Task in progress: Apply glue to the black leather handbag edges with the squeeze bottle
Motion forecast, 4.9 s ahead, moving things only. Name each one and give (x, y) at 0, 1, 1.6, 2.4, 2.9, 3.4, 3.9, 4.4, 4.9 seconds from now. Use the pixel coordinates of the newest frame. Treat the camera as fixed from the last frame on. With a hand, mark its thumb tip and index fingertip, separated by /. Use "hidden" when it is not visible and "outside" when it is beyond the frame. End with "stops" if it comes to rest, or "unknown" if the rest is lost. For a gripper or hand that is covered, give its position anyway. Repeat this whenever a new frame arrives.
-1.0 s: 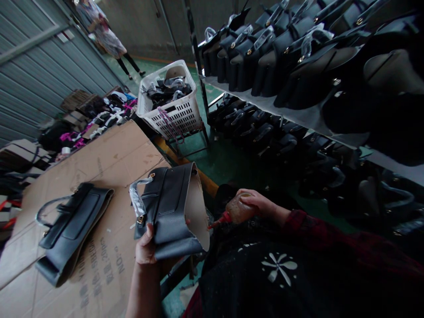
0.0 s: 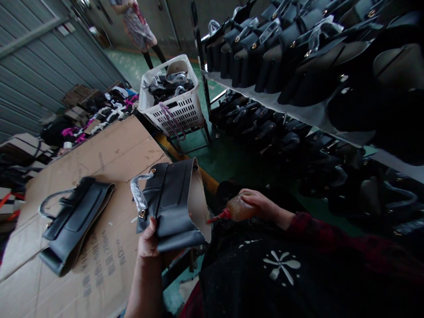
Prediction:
black leather handbag: (172, 205) (173, 205) (171, 200) (155, 185) (144, 174) (154, 185) (162, 194) (164, 192) (167, 193)
glue squeeze bottle with red nozzle: (238, 208) (242, 213) (246, 204) hidden hidden (253, 181) (238, 179) (233, 184) (235, 196)
left hand: (156, 217)/(165, 210) (162, 224)/(161, 214) (162, 223)/(155, 205) unknown
right hand: (243, 198)/(240, 200) (246, 203)/(243, 202) (253, 196)/(249, 197) unknown

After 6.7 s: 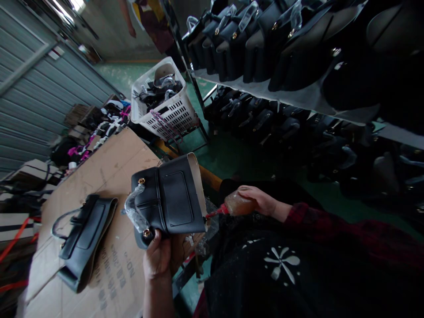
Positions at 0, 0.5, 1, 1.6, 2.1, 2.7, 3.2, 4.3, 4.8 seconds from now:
black leather handbag: (167, 200) (167, 202) (178, 188) (190, 174) (191, 184) (150, 164) (158, 209) (131, 232) (151, 222)
glue squeeze bottle with red nozzle: (238, 204) (241, 202) (217, 224) (206, 215) (231, 203) (244, 191) (241, 198) hidden (234, 186)
right hand: (238, 193)/(237, 194) (244, 191)/(239, 192) (219, 208)/(215, 209) (211, 206)/(206, 207) (236, 189)/(227, 193) (250, 179)/(240, 178) (244, 183)/(231, 186) unknown

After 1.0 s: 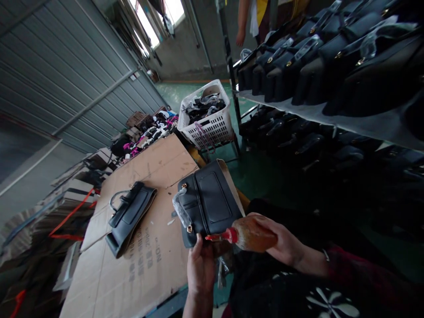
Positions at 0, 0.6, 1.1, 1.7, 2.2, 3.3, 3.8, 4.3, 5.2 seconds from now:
black leather handbag: (211, 192) (224, 181) (222, 191) (197, 163) (190, 205) (171, 217) (186, 214) (199, 211) (196, 217)
glue squeeze bottle with red nozzle: (250, 235) (239, 222) (268, 218) (285, 211) (279, 218) hidden (274, 202) (282, 207) (282, 212)
right hand: (255, 220)/(249, 220) (247, 215)/(240, 215) (276, 206)/(265, 207) (294, 199)/(281, 196) (285, 203)/(269, 203) unknown

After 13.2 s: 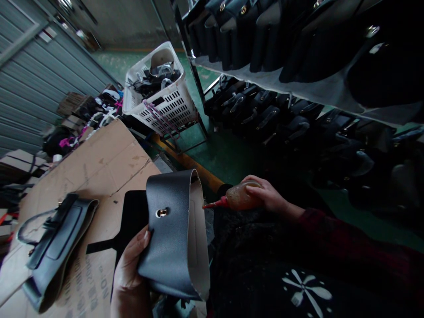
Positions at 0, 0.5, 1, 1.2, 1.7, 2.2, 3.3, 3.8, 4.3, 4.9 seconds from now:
black leather handbag: (172, 234) (172, 233) (172, 231) (172, 229) (173, 230) (173, 229) (173, 226) (125, 215) (144, 210) hidden
glue squeeze bottle with red nozzle: (242, 197) (239, 192) (244, 210) (244, 219) (249, 217) (247, 232) (252, 254) (258, 208) (245, 197) (231, 185)
left hand: (154, 235)/(160, 223) (155, 235)/(161, 222) (153, 234)/(160, 223) (154, 234)/(160, 224) (155, 234)/(163, 222) (156, 234)/(162, 224) (156, 233)/(158, 220) (65, 225)/(66, 206) (124, 249)/(125, 243) unknown
right hand: (244, 188)/(243, 187) (244, 184)/(242, 182) (246, 201)/(242, 199) (247, 209)/(244, 206) (251, 209)/(246, 205) (251, 222)/(246, 217) (254, 241)/(249, 234) (266, 196)/(253, 194) unknown

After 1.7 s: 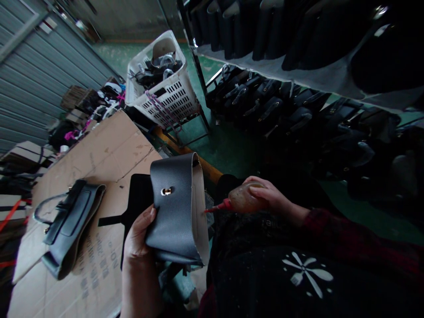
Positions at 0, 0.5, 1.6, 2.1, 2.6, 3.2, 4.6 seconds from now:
black leather handbag: (175, 209) (175, 208) (175, 207) (132, 190) (148, 191) hidden (151, 195)
glue squeeze bottle with red nozzle: (246, 199) (244, 212) (247, 231) (255, 190) (243, 181) (230, 170) (227, 172)
left hand: (159, 212)/(165, 203) (159, 211)/(165, 204) (160, 210)/(161, 201) (80, 194)/(80, 180) (131, 223)/(131, 220) unknown
right hand: (248, 191)/(244, 189) (247, 203)/(243, 200) (249, 219)/(245, 214) (262, 179)/(251, 178) unknown

